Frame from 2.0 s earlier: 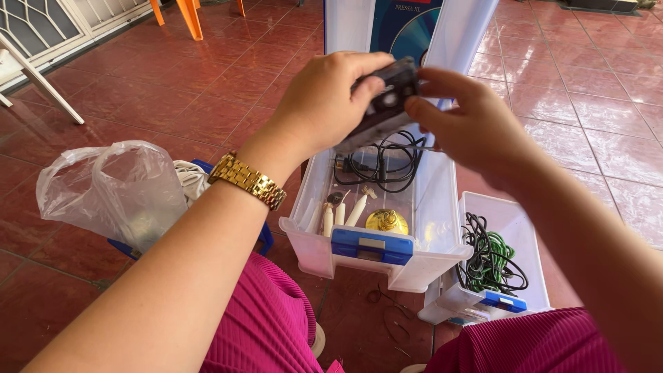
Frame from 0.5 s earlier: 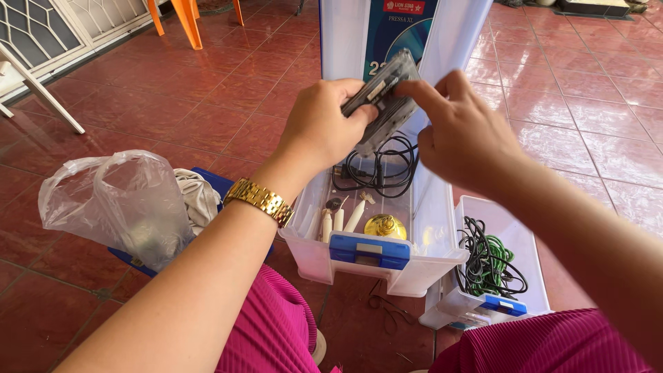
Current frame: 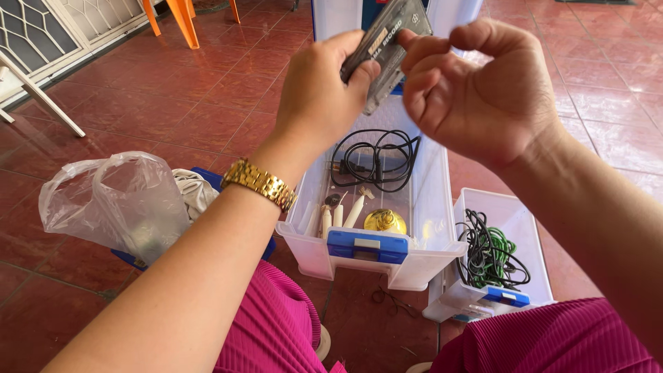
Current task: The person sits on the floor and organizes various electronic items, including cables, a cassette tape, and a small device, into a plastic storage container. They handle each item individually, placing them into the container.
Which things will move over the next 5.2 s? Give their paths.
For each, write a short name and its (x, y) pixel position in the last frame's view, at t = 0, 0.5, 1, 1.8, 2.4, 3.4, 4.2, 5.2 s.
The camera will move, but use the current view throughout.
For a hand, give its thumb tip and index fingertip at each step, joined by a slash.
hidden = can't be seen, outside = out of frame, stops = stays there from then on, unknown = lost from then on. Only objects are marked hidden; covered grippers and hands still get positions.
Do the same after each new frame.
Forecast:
clear gray cassette tape: (385, 54) (381, 79) (385, 82) (377, 83) (369, 109) (365, 117) (366, 113) (361, 106)
left hand: (373, 66)/(368, 62) (374, 89)/(372, 86) (376, 99)/(378, 85) (367, 104)/(364, 96) (361, 117)/(362, 106) (353, 127)/(351, 112) (357, 121)/(355, 113) (341, 127)/(345, 85)
right hand: (430, 68)/(413, 23) (435, 114)/(404, 68) (418, 115)/(407, 65) (402, 126)/(396, 70) (402, 150)/(386, 98) (395, 144)/(391, 109) (399, 130)/(391, 97) (396, 126)/(387, 101)

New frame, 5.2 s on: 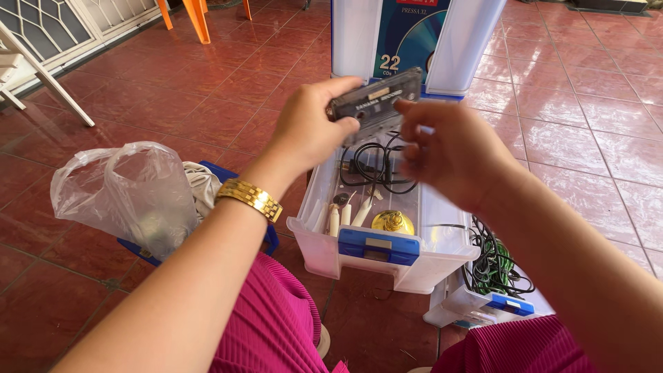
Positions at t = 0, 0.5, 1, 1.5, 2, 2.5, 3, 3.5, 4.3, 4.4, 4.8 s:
clear gray cassette tape: (376, 105) (375, 98) (382, 98) (366, 110) (380, 112) (384, 102) (416, 110) (510, 108) (536, 117) (540, 111) (523, 84)
left hand: (354, 125)/(360, 84) (358, 113)/(363, 84) (362, 115)/(368, 83) (349, 117)/(354, 97) (369, 119)/(372, 95) (366, 118)/(369, 93) (404, 115)/(408, 95) (496, 113)/(498, 91) (520, 125)/(525, 102) (518, 124)/(523, 93) (508, 83)/(510, 58)
right hand: (411, 126)/(402, 101) (421, 134)/(403, 88) (402, 138)/(398, 95) (412, 143)/(397, 90) (421, 146)/(407, 102) (440, 126)/(424, 91) (463, 139)/(441, 96) (554, 135)/(558, 94) (563, 162)/(563, 113) (565, 152)/(562, 107) (574, 127)/(571, 85)

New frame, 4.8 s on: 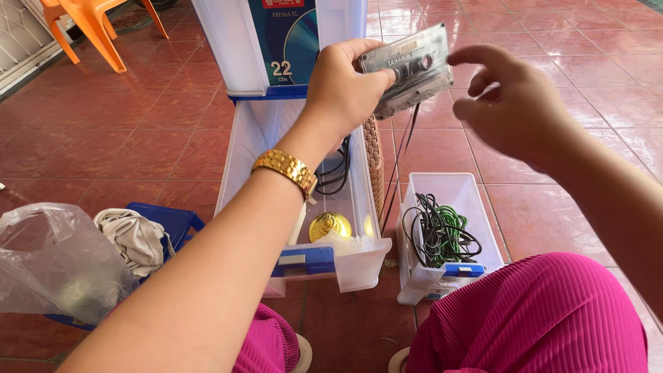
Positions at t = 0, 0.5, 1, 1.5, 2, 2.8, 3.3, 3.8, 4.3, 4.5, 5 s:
clear gray cassette tape: (406, 72) (388, 68) (370, 90) (364, 85) (326, 91) (380, 72) (263, 43) (197, 79) (308, 74) (345, 72) (406, 112)
left hand: (392, 74)/(389, 49) (372, 82)/(374, 48) (356, 90)/(360, 71) (348, 92)/(351, 65) (311, 98)/(313, 77) (359, 81)/(360, 52) (245, 44)/(245, 19) (185, 93)/(177, 55) (285, 78)/(289, 57) (327, 84)/(326, 56) (391, 114)/(391, 91)
right hand: (458, 105)/(449, 64) (415, 101)/(406, 55) (419, 125)/(396, 73) (410, 119)/(386, 69) (371, 130)/(359, 83) (425, 86)/(407, 49) (322, 82)/(293, 30) (241, 87)/(223, 59) (357, 100)/(333, 57) (381, 105)/(367, 62) (441, 140)/(442, 94)

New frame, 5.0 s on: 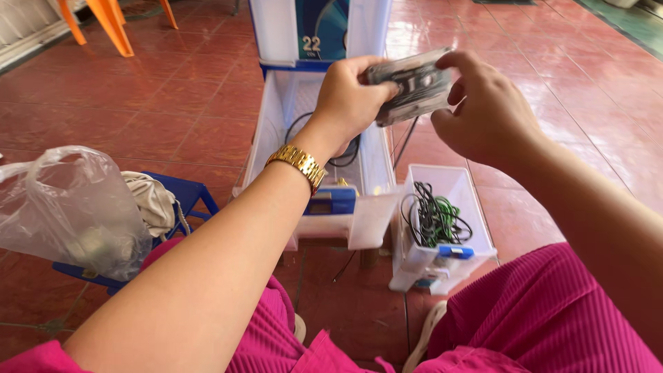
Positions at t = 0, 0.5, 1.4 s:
clear gray cassette tape: (410, 87) (472, 98) (440, 123)
left hand: (397, 88)/(398, 68) (453, 98)/(456, 75) (428, 119)/(428, 107)
right hand: (440, 112)/(443, 72) (495, 142)/(499, 88) (469, 169)/(468, 120)

